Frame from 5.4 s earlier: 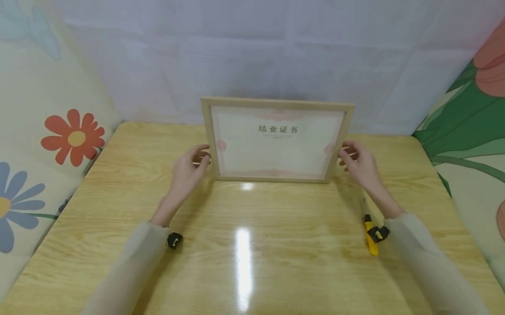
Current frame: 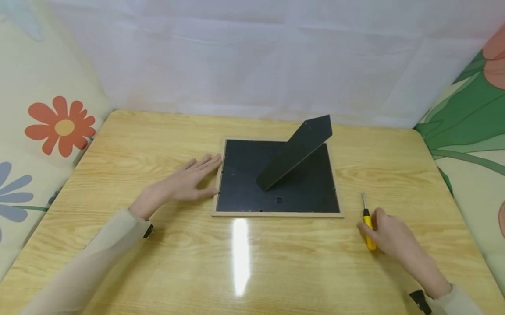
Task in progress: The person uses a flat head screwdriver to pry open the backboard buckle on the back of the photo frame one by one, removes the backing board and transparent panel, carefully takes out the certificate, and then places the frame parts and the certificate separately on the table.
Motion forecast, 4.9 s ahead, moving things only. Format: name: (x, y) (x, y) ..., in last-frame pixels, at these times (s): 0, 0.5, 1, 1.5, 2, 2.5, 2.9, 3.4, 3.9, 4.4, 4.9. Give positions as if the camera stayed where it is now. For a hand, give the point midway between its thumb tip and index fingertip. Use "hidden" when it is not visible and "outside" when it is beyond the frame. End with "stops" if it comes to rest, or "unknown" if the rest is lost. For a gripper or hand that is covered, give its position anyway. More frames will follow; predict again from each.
yellow-handled flat head screwdriver: (368, 222) (366, 210) (300, 170) (295, 163) (300, 165) (279, 167) (250, 163) (247, 167) (249, 165) (247, 166) (240, 161)
right hand: (347, 222) (346, 211) (285, 174) (278, 167) (281, 167) (266, 167) (238, 164) (235, 166) (237, 162) (236, 165) (226, 158)

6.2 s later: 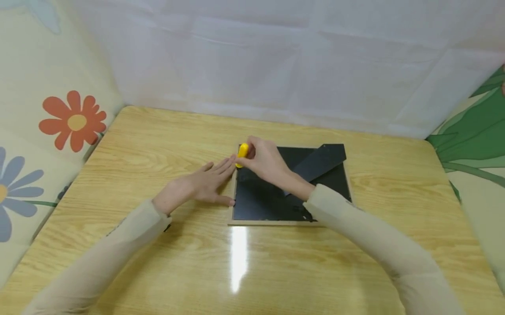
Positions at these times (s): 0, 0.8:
yellow-handled flat head screwdriver: (241, 157) (294, 184)
right hand: (225, 159) (284, 183)

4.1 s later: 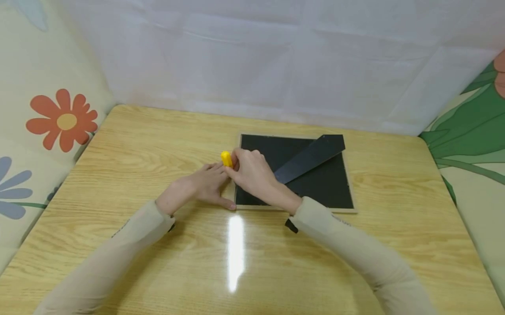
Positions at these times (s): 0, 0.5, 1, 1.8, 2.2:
yellow-handled flat head screwdriver: (228, 163) (260, 160) (351, 182) (341, 179) (335, 198)
left hand: (222, 184) (222, 182) (230, 196) (239, 212) (225, 198)
right hand: (213, 168) (244, 159) (327, 170) (331, 181) (324, 200)

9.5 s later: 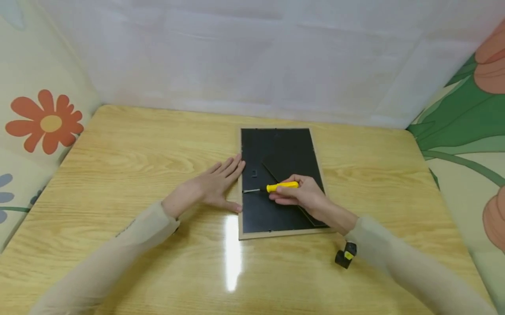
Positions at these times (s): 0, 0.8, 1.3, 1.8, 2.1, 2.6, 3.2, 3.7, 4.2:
yellow-handled flat head screwdriver: (271, 188) (254, 175) (241, 178) (255, 172) (256, 175) (244, 173) (319, 168) (326, 169) (325, 170)
right hand: (261, 186) (237, 175) (223, 180) (237, 171) (239, 173) (226, 178) (301, 156) (297, 153) (301, 162)

